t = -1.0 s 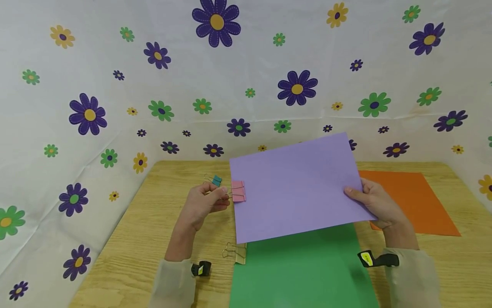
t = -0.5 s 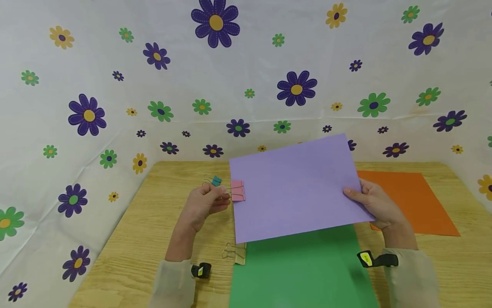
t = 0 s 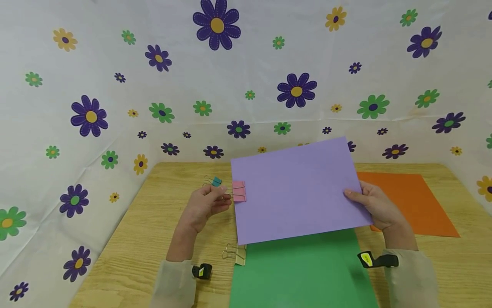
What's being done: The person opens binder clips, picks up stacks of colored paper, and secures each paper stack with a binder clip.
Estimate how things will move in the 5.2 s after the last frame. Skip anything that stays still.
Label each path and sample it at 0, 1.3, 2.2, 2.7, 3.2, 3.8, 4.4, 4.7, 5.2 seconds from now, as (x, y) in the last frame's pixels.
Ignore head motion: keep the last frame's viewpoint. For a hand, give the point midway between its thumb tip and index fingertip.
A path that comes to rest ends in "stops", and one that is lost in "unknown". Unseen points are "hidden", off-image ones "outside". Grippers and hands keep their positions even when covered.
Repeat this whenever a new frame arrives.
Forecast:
purple paper stack: (297, 192) (296, 192) (295, 192) (295, 192) (295, 192) (294, 194) (296, 194) (297, 198) (297, 203)
pink binder clip: (238, 192) (237, 191) (238, 191) (238, 192) (237, 191) (235, 190) (236, 192) (237, 196) (237, 207)
left hand: (219, 189) (217, 187) (217, 188) (217, 187) (216, 186) (215, 186) (215, 192) (215, 198) (217, 210)

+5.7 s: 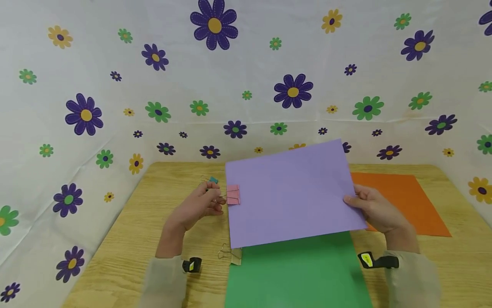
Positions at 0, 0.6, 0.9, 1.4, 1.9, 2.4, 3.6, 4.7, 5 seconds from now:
purple paper stack: (292, 194) (288, 188) (287, 186) (287, 183) (288, 182) (291, 177) (291, 181) (289, 189) (289, 189)
pink binder clip: (233, 195) (234, 181) (234, 179) (235, 177) (237, 176) (242, 172) (248, 177) (246, 181) (246, 180)
left hand: (214, 189) (211, 173) (213, 171) (217, 173) (220, 171) (226, 169) (238, 176) (233, 176) (233, 175)

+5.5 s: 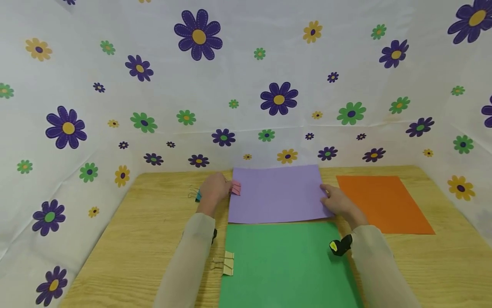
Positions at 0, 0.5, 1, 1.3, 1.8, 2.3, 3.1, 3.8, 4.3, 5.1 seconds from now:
left hand: (222, 184) (222, 185) (223, 185) (223, 185) (223, 184) (217, 186) (207, 187) (202, 188) (200, 192) (192, 194)
right hand: (308, 190) (306, 193) (305, 197) (305, 201) (304, 195) (304, 194) (305, 194) (307, 196) (308, 197) (307, 201)

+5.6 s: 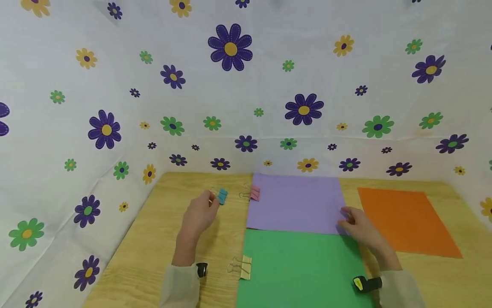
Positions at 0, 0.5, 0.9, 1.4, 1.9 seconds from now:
right hand: (326, 212) (326, 211) (329, 207) (343, 206) (373, 206)

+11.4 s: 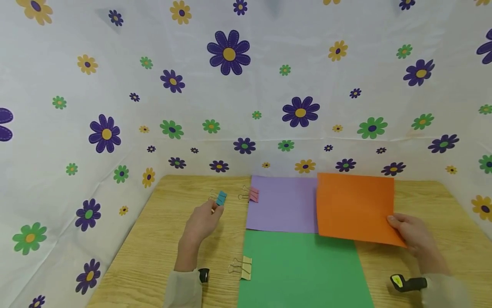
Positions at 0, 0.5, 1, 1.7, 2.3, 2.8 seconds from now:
orange paper stack: (357, 208) (338, 208) (329, 206) (332, 205) stops
left hand: (216, 206) (216, 206) (215, 206) (207, 189) (207, 188) (203, 196)
right hand: (372, 211) (353, 207) (344, 206) stops

